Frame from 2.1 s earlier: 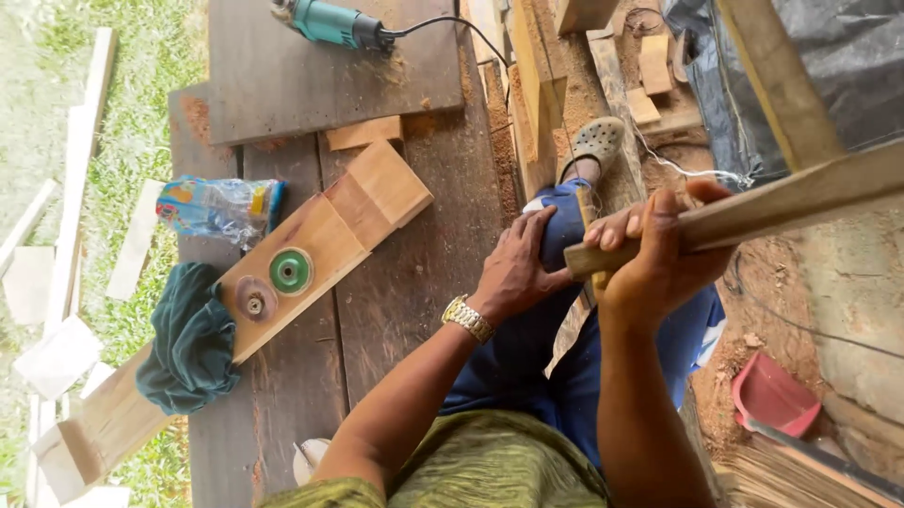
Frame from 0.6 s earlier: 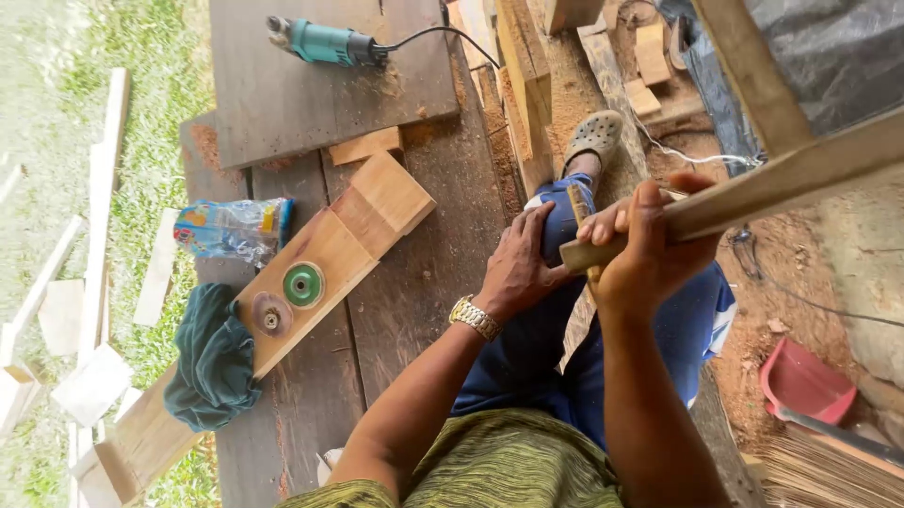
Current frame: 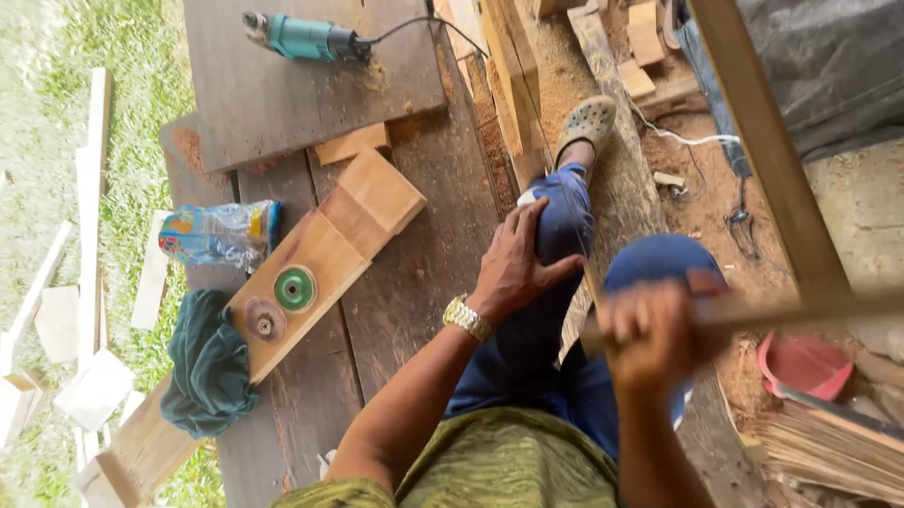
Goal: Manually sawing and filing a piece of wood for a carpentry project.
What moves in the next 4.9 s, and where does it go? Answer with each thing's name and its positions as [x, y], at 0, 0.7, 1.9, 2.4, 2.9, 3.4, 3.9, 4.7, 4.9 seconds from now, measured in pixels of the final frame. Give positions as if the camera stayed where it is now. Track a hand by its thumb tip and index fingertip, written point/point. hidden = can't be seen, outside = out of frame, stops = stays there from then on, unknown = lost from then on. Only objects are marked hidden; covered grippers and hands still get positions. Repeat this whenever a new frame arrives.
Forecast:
wooden frame bow saw: [770, 148] [798, 161] [808, 117] [751, 36] [805, 149] [785, 136] [754, 73] [759, 68] [793, 137]
right hand: [667, 294]/[663, 312] [737, 409]/[707, 431] [715, 285]/[749, 252] [633, 143]/[669, 132] [738, 418]/[705, 435] [673, 265]/[702, 258] [638, 175]/[670, 171] [644, 163]/[679, 157] [668, 255]/[699, 247]

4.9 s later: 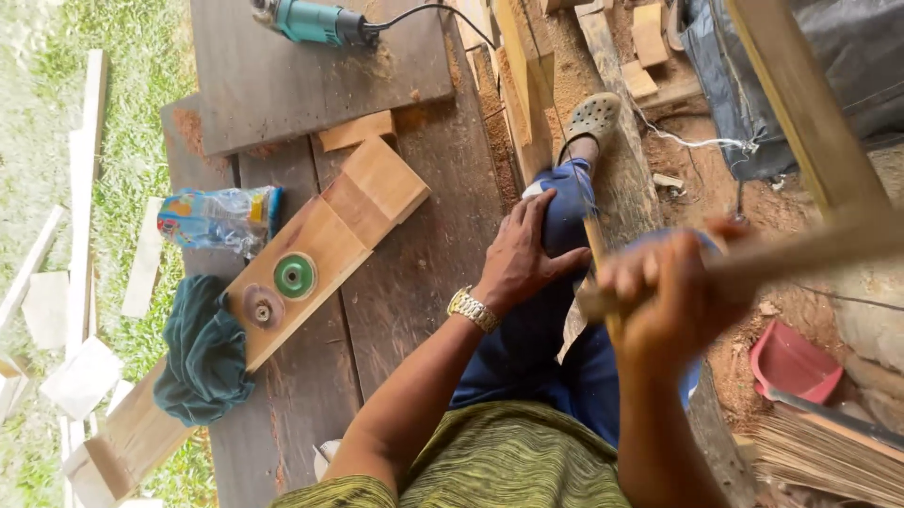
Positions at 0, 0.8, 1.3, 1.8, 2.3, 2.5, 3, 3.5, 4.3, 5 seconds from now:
wooden frame bow saw: [808, 120] [811, 145] [765, 69] [819, 180] [754, 59] [745, 32] [839, 94] [792, 174] [830, 172] [820, 184]
left hand: [587, 258]/[549, 188] [585, 256]/[549, 187] [581, 257]/[548, 187] [588, 253]/[549, 185] [588, 255]/[551, 189] [586, 254]/[550, 190] [582, 190]/[594, 165] [725, 242]/[765, 215] [826, 370]/[842, 315] [805, 361]/[823, 342]
right hand: [677, 238]/[708, 231] [697, 282]/[743, 265] [653, 168]/[691, 159] [751, 445]/[760, 429] [654, 190]/[689, 178] [665, 194]/[682, 194] [891, 405]/[863, 408] [881, 445]/[861, 440] [720, 463]/[687, 444] [714, 411]/[714, 400]

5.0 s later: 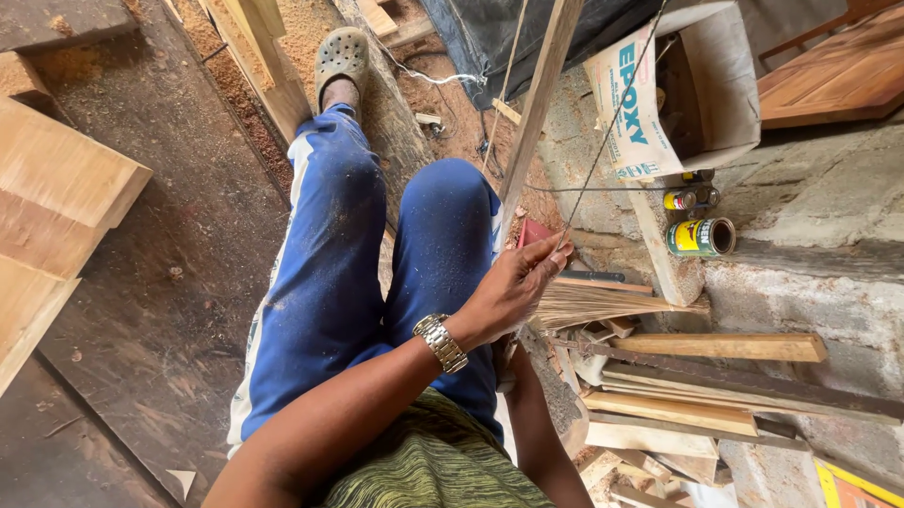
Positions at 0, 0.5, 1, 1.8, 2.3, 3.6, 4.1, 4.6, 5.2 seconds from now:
wooden frame bow saw: [537, 106] [557, 132] [560, 134] [566, 124] [559, 111] outside outside outside [551, 26]
left hand: [563, 258]/[569, 238] [581, 280]/[586, 260] [576, 283]/[589, 259] [579, 280]/[594, 263] [570, 277]/[588, 264] [474, 195]/[498, 182] unknown
right hand: [508, 313]/[506, 304] [524, 297]/[541, 291] [508, 300]/[525, 293] [518, 322]/[529, 317] [547, 390]/[549, 382] unknown

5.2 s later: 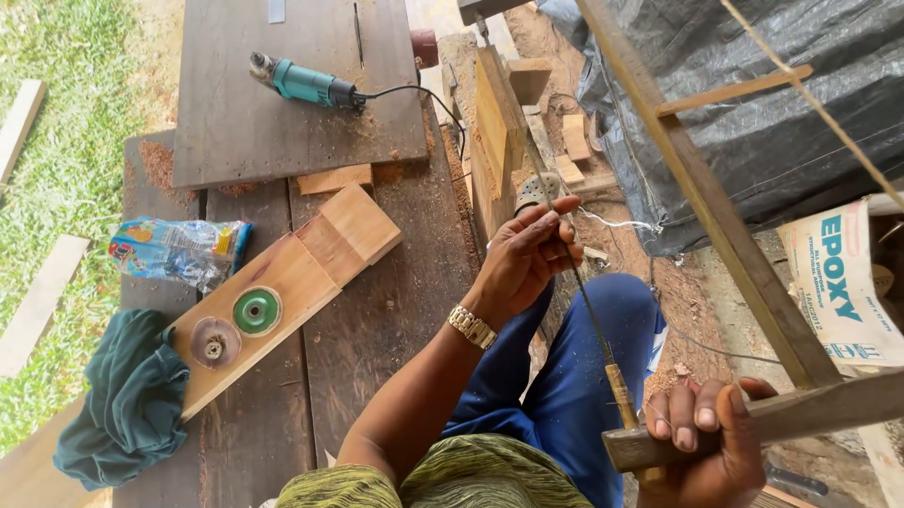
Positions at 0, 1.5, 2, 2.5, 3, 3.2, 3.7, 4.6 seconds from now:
wooden frame bow saw: [695, 176] [726, 166] [693, 139] [706, 169] [699, 169] [661, 120] [701, 183] [705, 182]
left hand: [548, 215]/[572, 201] [545, 297]/[530, 240] [554, 279]/[539, 238] stops
right hand: [743, 400]/[745, 396] [674, 276]/[747, 245] [655, 263]/[676, 251] [657, 293]/[677, 276] [675, 348]/[696, 329] [623, 244]/[647, 232] [671, 321]/[692, 310] [693, 363]/[711, 347]

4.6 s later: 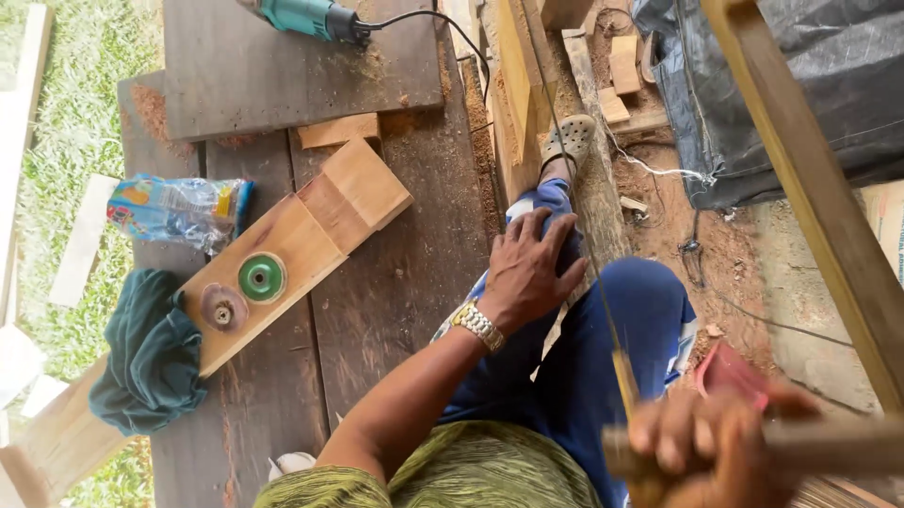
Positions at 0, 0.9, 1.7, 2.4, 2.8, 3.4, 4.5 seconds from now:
wooden frame bow saw: [805, 169] [794, 125] [809, 145] [803, 174] [766, 14] [759, 90] [812, 126]
right hand: [744, 407]/[771, 385] [763, 409]/[795, 380] [743, 415]/[729, 414] [737, 428]/[704, 443] [652, 120]/[692, 118] [666, 237]/[708, 227] [692, 256]/[736, 245]

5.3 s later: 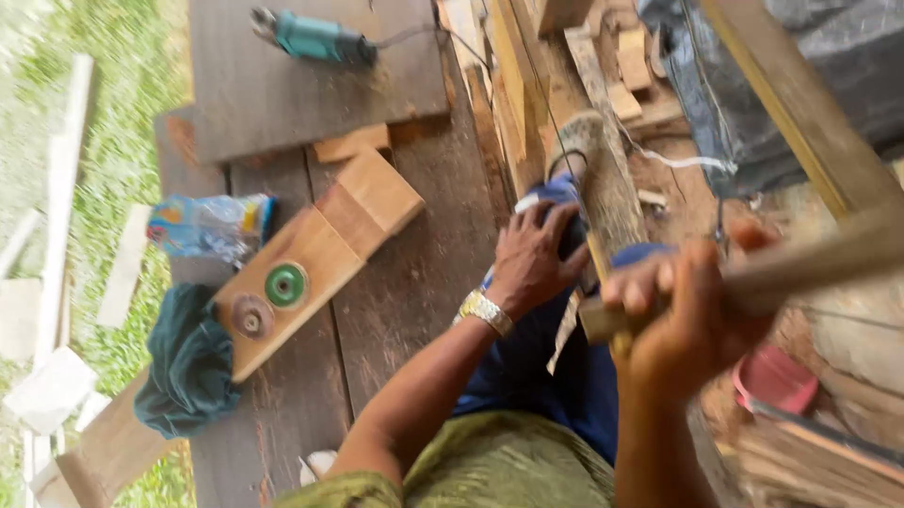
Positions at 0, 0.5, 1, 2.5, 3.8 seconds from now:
wooden frame bow saw: [798, 113] [741, 59] [790, 178] [804, 191] [795, 158]
right hand: [697, 249]/[737, 240] [647, 172]/[690, 159] [732, 427]/[700, 443] [755, 468]/[716, 477] [693, 295]/[738, 286]

